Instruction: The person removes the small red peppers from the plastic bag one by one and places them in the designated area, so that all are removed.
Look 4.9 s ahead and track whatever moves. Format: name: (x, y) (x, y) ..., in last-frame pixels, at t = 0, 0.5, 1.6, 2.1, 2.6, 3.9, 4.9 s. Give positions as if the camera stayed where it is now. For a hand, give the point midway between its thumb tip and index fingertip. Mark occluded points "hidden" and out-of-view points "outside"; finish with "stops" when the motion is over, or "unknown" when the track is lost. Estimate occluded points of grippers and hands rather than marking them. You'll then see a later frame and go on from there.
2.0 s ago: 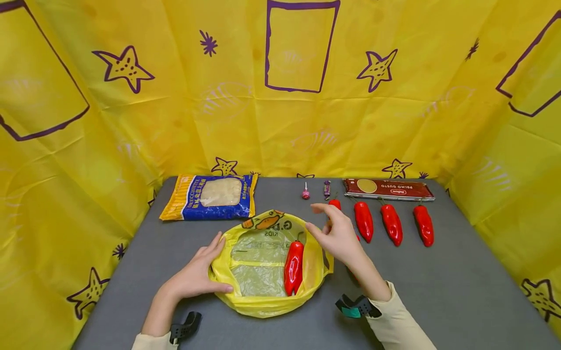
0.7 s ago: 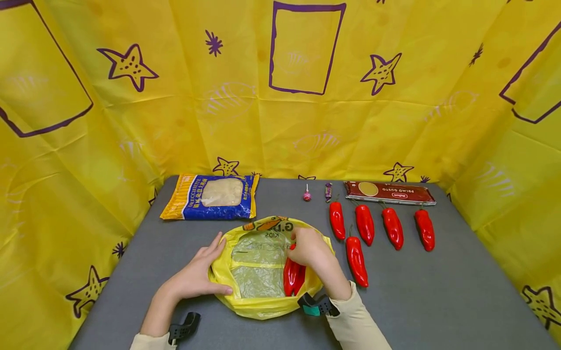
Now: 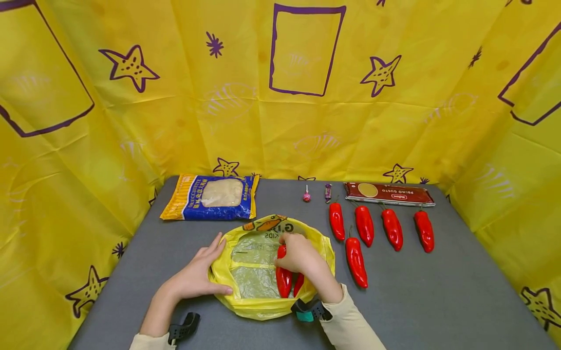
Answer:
small red pepper: (284, 272) (285, 270) (280, 264) (285, 253) (293, 251) (335, 245) (384, 253)
right hand: (274, 255) (274, 251) (269, 243) (274, 232) (283, 230) (328, 225) (380, 232)

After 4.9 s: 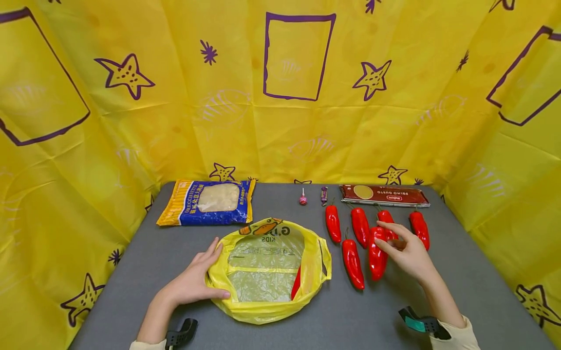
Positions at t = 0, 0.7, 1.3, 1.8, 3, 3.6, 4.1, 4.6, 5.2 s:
small red pepper: (378, 253) (384, 267) stops
right hand: (375, 233) (379, 249) (376, 250) (377, 251) (374, 235) (316, 224) (280, 222) (264, 236) (288, 261)

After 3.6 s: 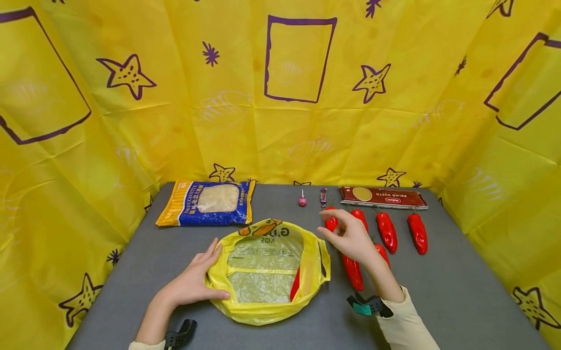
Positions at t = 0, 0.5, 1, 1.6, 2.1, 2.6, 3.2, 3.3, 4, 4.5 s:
small red pepper: (295, 285) (295, 285) (295, 285) (298, 278) (294, 278) (268, 247) (266, 249) (265, 249) (270, 260) (268, 262)
right hand: (316, 225) (280, 222) (264, 236) (287, 262) (282, 263) (276, 243) (269, 240) (267, 239) (263, 241) (255, 249)

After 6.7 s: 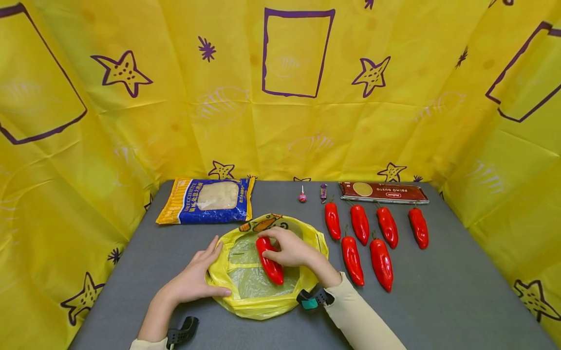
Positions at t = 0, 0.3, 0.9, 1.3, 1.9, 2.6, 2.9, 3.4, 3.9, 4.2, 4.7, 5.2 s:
small red pepper: (269, 261) (269, 260) (281, 259) (293, 257) (326, 260) (393, 258) (412, 261) (415, 265) stops
right hand: (256, 247) (257, 246) (268, 244) (281, 242) (315, 243) (387, 240) (407, 244) (410, 250) (408, 249) (410, 249) stops

